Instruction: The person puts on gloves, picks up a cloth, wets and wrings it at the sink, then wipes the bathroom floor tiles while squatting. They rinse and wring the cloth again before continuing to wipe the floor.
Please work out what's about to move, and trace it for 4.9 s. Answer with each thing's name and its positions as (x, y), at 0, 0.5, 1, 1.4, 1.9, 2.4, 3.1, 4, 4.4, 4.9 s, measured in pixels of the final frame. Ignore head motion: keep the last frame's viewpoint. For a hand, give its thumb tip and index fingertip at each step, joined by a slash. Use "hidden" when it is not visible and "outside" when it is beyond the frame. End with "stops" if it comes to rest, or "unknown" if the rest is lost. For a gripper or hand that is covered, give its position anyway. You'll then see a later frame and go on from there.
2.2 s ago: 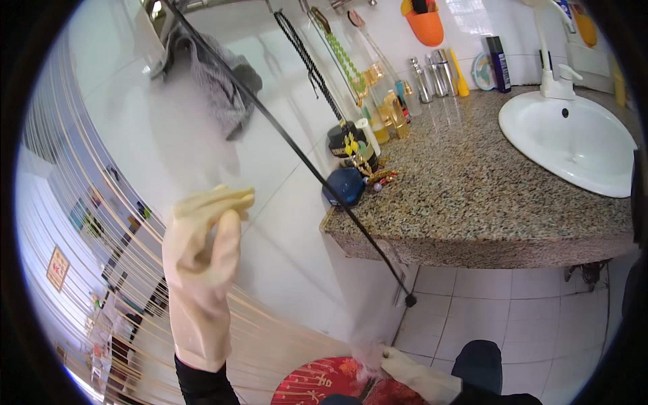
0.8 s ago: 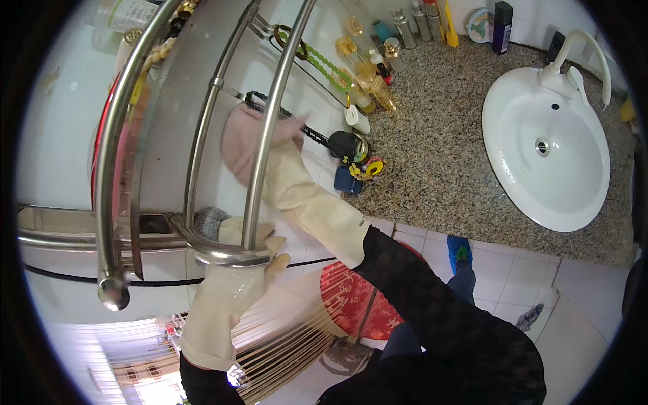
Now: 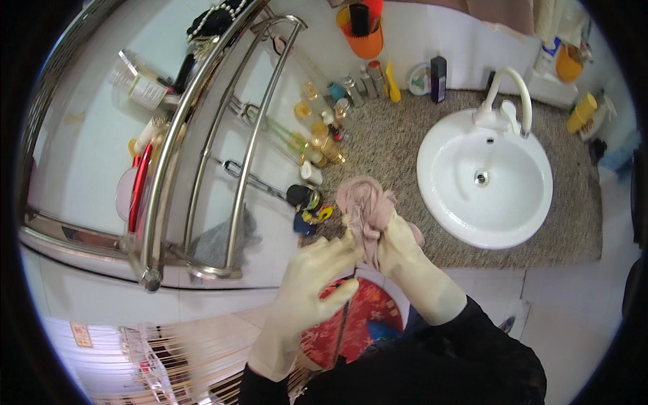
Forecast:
pink cloth: (364, 211) (355, 172) (300, 93) (258, 92) (277, 74) (336, 111) (142, 50) (96, 170) hidden hidden
green bead necklace: (281, 134) (281, 134) (253, 132) (247, 155) (259, 149) (272, 135) stops
left hand: (355, 284)/(357, 252) (333, 154)/(345, 143) (293, 106)/(274, 109) (283, 141)/(264, 140) (284, 136)/(266, 133) (323, 138)/(307, 128) (338, 240)/(335, 211) (325, 296)/(327, 262) outside/(124, 393) unknown
right hand: (376, 201)/(356, 195) (376, 182)/(362, 161) (295, 86)/(302, 74) (257, 99)/(257, 96) (260, 81)/(260, 75) (343, 103)/(338, 86) (134, 52)/(138, 34) (80, 147)/(75, 121) unknown

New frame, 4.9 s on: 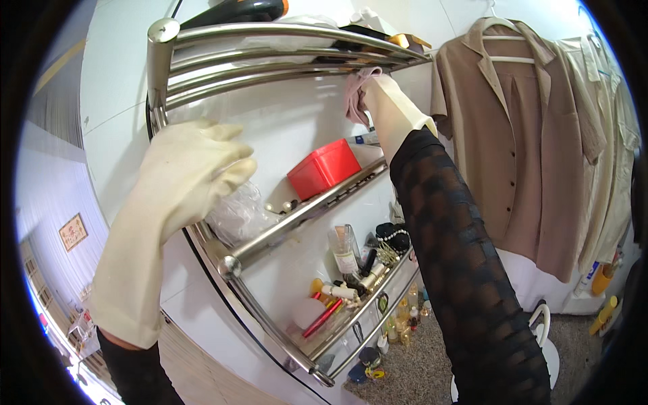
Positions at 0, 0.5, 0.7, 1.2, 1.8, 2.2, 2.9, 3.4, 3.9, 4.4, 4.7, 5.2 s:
pink cloth: (358, 93) (265, 145) (240, 152) (267, 95) outside outside hidden hidden outside outside outside hidden
left hand: (236, 165)/(231, 159) (218, 207)/(196, 211) (203, 202)/(185, 205) (202, 196)/(192, 191) outside/(328, 404) outside unknown
right hand: (334, 120)/(330, 116) (271, 135)/(266, 130) (252, 135)/(249, 129) (285, 111)/(280, 110) outside outside unknown

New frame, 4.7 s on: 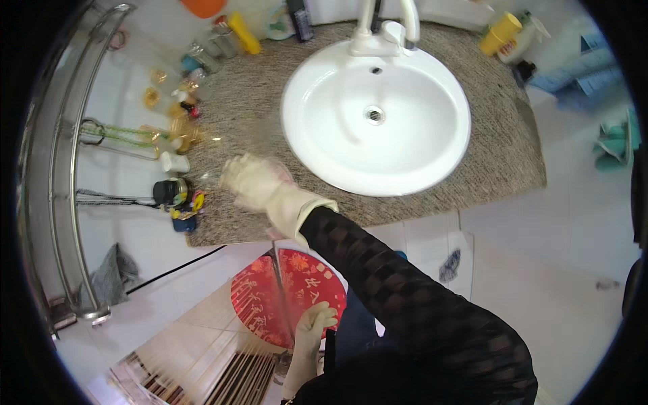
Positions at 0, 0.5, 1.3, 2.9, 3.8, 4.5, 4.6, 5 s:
pink cloth: (278, 208) (465, 214) (544, 167) stops
blue and gray checked cloth: (450, 265) (450, 265) (450, 265) (503, 300) outside (396, 136) (389, 144) (394, 144)
white curved faucet spout: (407, 12) (407, 12) (407, 12) (407, 12) hidden (382, 33) (382, 30) (395, 19)
left hand: (325, 309)/(328, 301) (342, 280)/(343, 271) (394, 274)/(392, 270) (508, 313)/(527, 297) unknown
right hand: (249, 190)/(240, 169) (495, 191)/(487, 171) (441, 318)/(445, 315) (535, 318)/(534, 322) unknown

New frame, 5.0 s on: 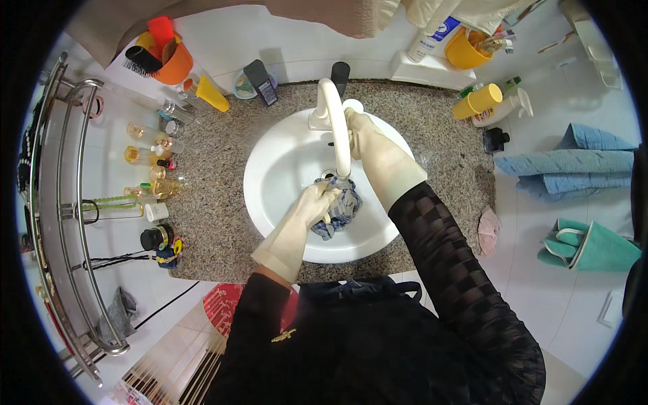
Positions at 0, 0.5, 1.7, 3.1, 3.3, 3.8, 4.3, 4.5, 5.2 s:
blue and gray checked cloth: (338, 206) (338, 206) (337, 205) (336, 206) (335, 206) (345, 205) (342, 208) (361, 199) (396, 192)
left hand: (334, 190)/(337, 189) (329, 194)/(335, 196) (331, 199)/(335, 205) (326, 192)/(330, 192) (327, 191)/(331, 192) (349, 206)/(353, 189) (361, 171)/(357, 166) (359, 202)/(364, 189) (337, 203)/(330, 168)
right hand: (348, 107)/(333, 123) (357, 126)/(348, 133) (346, 112)/(331, 124) (347, 107)/(337, 119) (347, 118)/(337, 129) (366, 181)/(369, 187) (346, 201)/(348, 193) (379, 176)/(375, 174) (419, 181)/(413, 180)

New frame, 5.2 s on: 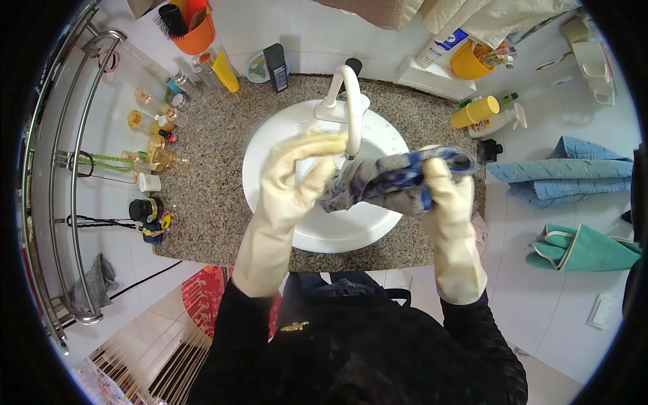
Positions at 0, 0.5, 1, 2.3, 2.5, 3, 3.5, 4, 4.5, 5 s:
blue and gray checked cloth: (395, 182) (383, 184) (344, 184) (357, 180) (358, 187) (304, 185) (336, 184) (331, 185) (308, 170) (322, 173)
left hand: (348, 172)/(343, 140) (310, 174)/(315, 173) (334, 220)/(337, 210) (327, 192)/(353, 205) (328, 153)/(354, 155) (318, 175)/(328, 175) (349, 201)/(349, 190) (307, 181)/(334, 185) (320, 179)/(330, 176) (333, 199)/(325, 182)
right hand: (424, 161)/(418, 161) (447, 159)/(431, 154) (388, 133)/(361, 143) (380, 157)/(368, 156) (376, 175)/(365, 174) (316, 182)/(321, 179) (354, 165)/(350, 169) (328, 174)/(326, 173) (311, 199)/(311, 177) (342, 170)/(347, 166)

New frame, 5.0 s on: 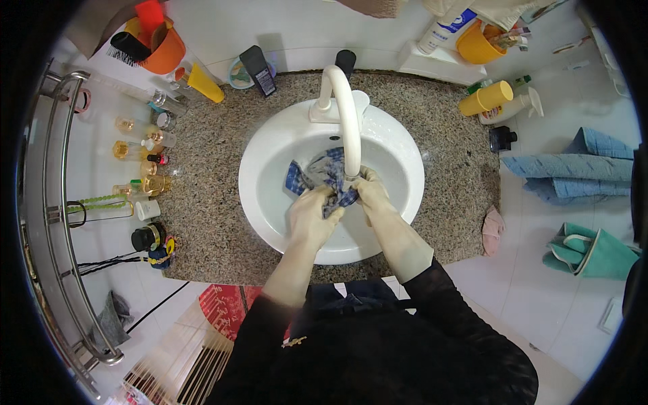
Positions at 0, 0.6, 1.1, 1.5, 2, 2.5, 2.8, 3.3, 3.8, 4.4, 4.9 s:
blue and gray checked cloth: (324, 179) (334, 197) (337, 197) (335, 202) (338, 199) (315, 195) (324, 177) (360, 193) (346, 208) (529, 209) (371, 182)
left hand: (339, 208)/(328, 190) (336, 186)/(334, 169) (342, 194)/(337, 179) (332, 178)/(328, 178) (325, 187)/(336, 175) (301, 202)/(313, 181) (273, 204)/(273, 183) (349, 211)/(343, 193) (332, 214)/(338, 210) (403, 310)/(414, 227) (298, 195)/(299, 179)
right hand: (346, 175)/(351, 168) (336, 215)/(333, 203) (351, 188)/(342, 178) (327, 206)/(335, 188) (346, 200)/(351, 184) (340, 197)/(346, 166) (375, 184)/(379, 178) (371, 196)/(367, 190) (344, 222)/(339, 203) unknown

